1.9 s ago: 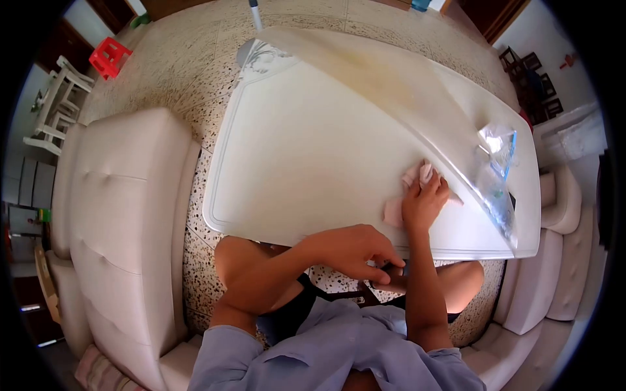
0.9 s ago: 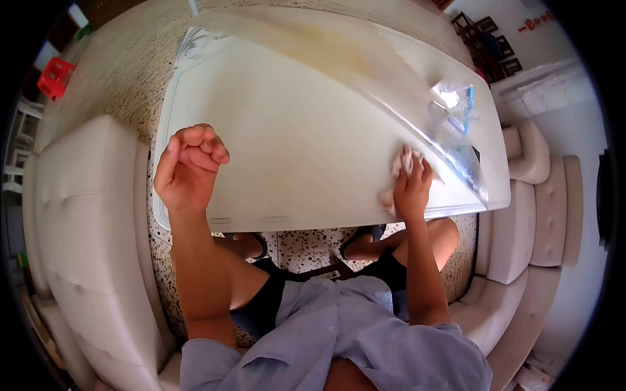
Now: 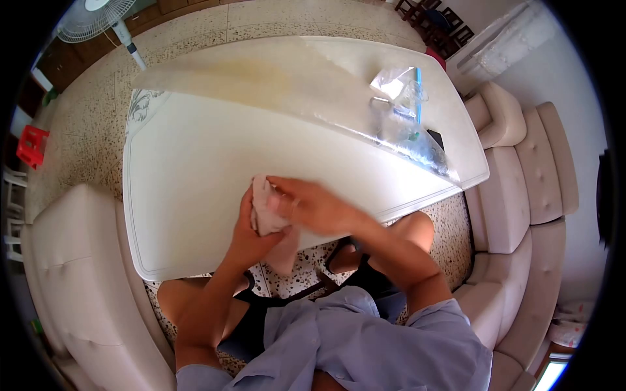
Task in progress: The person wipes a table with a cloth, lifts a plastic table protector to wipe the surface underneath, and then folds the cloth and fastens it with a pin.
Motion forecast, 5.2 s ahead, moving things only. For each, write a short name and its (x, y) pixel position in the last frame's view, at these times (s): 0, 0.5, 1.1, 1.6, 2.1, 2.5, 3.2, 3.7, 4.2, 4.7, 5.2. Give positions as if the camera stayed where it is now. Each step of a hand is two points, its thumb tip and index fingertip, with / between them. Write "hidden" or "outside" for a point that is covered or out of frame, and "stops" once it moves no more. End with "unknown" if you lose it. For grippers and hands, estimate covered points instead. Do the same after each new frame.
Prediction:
pale pink cloth: (271, 217) (273, 222) (283, 249) (287, 296) (280, 283) (288, 229) (302, 125) (196, 230) (255, 86) (133, 211) (257, 226)
clear plastic table protector: (298, 86) (284, 88) (271, 88) (259, 141) (282, 141) stops
left hand: (288, 231)/(259, 182) (279, 249)/(282, 201) (281, 276)/(298, 219) (283, 319)/(307, 270) (278, 315)/(291, 252) (291, 262)/(282, 210) (296, 247)/(299, 238) (301, 259)/(303, 251) (295, 259)/(295, 252) (298, 264)/(294, 260) (310, 292)/(307, 289)
right hand: (276, 197)/(274, 179) (337, 69)/(347, 69) (350, 74)/(347, 73) (326, 221)/(316, 222) (308, 248)/(289, 233) (286, 244)/(290, 210) (299, 111)/(319, 93) (207, 238)/(187, 219) (247, 75)/(262, 60) (137, 218)/(123, 205) (271, 234)/(255, 215)

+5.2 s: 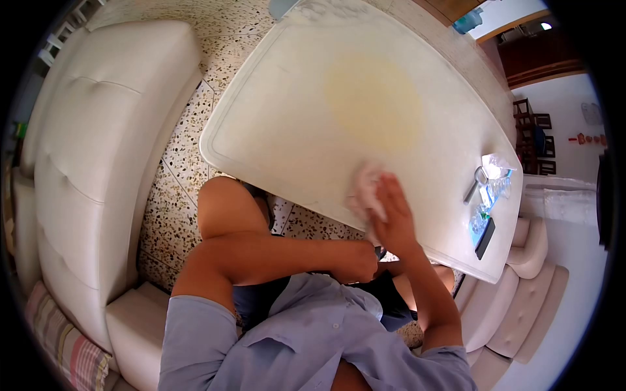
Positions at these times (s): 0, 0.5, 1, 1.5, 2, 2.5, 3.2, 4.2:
pale pink cloth: (367, 195) (331, 134) (418, 211) (439, 204) (442, 131) (432, 175) (333, 146) (365, 175)
left hand: (353, 278)/(352, 273) (341, 274)/(340, 273) (333, 274)/(343, 270) (336, 266)/(347, 263) (337, 266)/(348, 261) (337, 265)/(347, 261) (334, 259)/(338, 257) (395, 224)/(407, 222)
right hand: (371, 210)/(376, 186) (321, 124)/(334, 102) (413, 221)/(430, 207) (438, 203)/(453, 196) (439, 124)/(452, 118) (429, 183)/(442, 166) (333, 165)/(332, 135) (356, 216)/(362, 187)

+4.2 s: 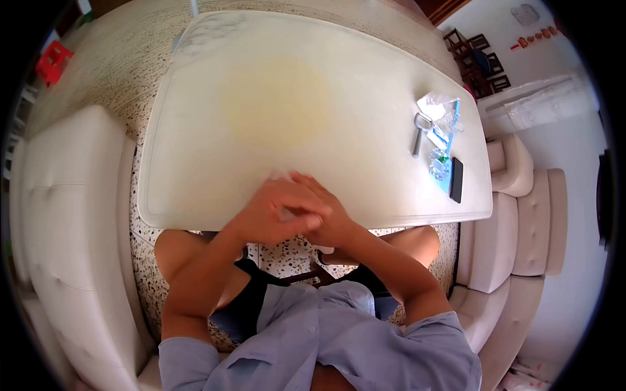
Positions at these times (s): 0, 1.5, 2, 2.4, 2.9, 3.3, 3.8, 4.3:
pale pink cloth: (282, 180) (369, 207) (364, 139) (331, 231) (359, 194) (218, 217) (389, 212) (278, 177)
left hand: (313, 219)/(326, 212) (299, 173)/(301, 171) (292, 166)/(292, 159) (301, 180)/(302, 173) (271, 152)/(271, 142) (237, 124)/(237, 115) (260, 145)/(262, 136) (195, 113)/(201, 101)
right hand: (290, 221)/(283, 192) (373, 222)/(376, 199) (363, 143)/(370, 124) (342, 245)/(334, 226) (363, 182)/(375, 166) (224, 217)/(216, 195) (390, 204)/(397, 190) (277, 180)/(278, 163)

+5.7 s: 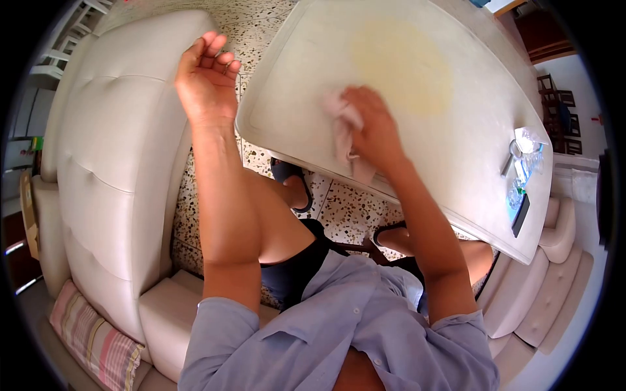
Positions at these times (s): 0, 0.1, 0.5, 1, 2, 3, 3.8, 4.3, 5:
pale pink cloth: (345, 127) (343, 104) (320, 164) (437, 167) (437, 172) (439, 160) (394, 169) (406, 175) (426, 201)
left hand: (198, 45)/(210, 36) (211, 40)/(225, 33) (346, 70)/(346, 68) (433, 155)/(432, 131) (405, 164)/(413, 140) (412, 85)/(412, 79) (411, 120)/(419, 110) (390, 132)/(398, 94) (371, 165)/(393, 128)
right hand: (350, 120)/(345, 100) (349, 95)/(346, 74) (336, 167)/(326, 148) (456, 150)/(444, 136) (473, 156)/(463, 146) (462, 194)/(458, 185) (397, 185)/(394, 152) (429, 204)/(430, 194) (455, 232)/(473, 230)

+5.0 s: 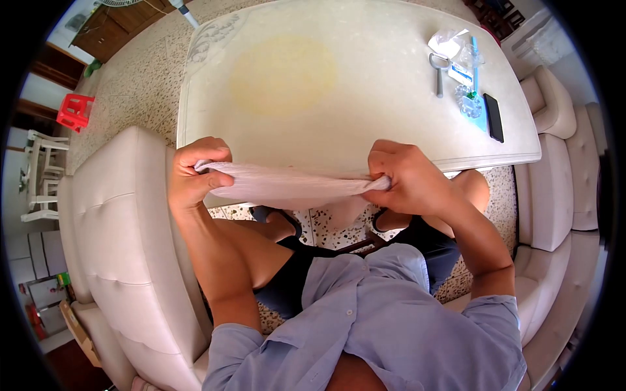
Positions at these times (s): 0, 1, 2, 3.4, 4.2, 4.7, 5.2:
pale pink cloth: (293, 186) (313, 188) (322, 180) (337, 130) (341, 130) (338, 133) (330, 133)
left hand: (229, 189)/(223, 156) (240, 179)/(225, 182) (223, 190)/(202, 198) (254, 177)/(252, 170) (279, 175)/(268, 174) (274, 173)/(263, 155) (261, 110)/(250, 111)
right hand: (370, 189)/(384, 177) (412, 195)/(389, 184) (426, 181)/(433, 173) (398, 127)/(395, 112) (397, 128)/(396, 114) (392, 147)/(388, 124) (391, 145)/(388, 125)

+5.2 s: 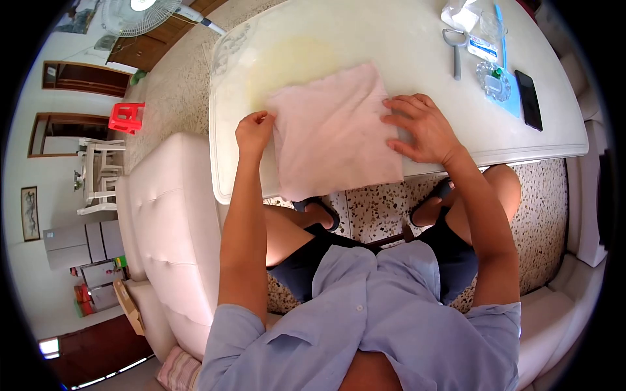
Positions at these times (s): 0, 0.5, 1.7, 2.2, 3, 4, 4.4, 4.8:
pale pink cloth: (335, 132) (336, 130) (341, 123) (316, 73) (353, 95) (292, 48) (348, 83) (314, 140)
left hand: (273, 115)/(266, 116) (267, 102)/(260, 97) (355, 137)/(335, 106) (331, 68)/(307, 50) (380, 117)/(366, 85) (309, 41)/(288, 35) (370, 97)/(354, 67) (324, 161)/(309, 130)
right hand: (394, 141)/(389, 120) (394, 140)/(389, 119) (337, 95)/(335, 71) (418, 124)/(420, 104) (425, 123)/(423, 111) (420, 118)/(420, 104) (423, 121)/(424, 109) (424, 122)/(426, 110)

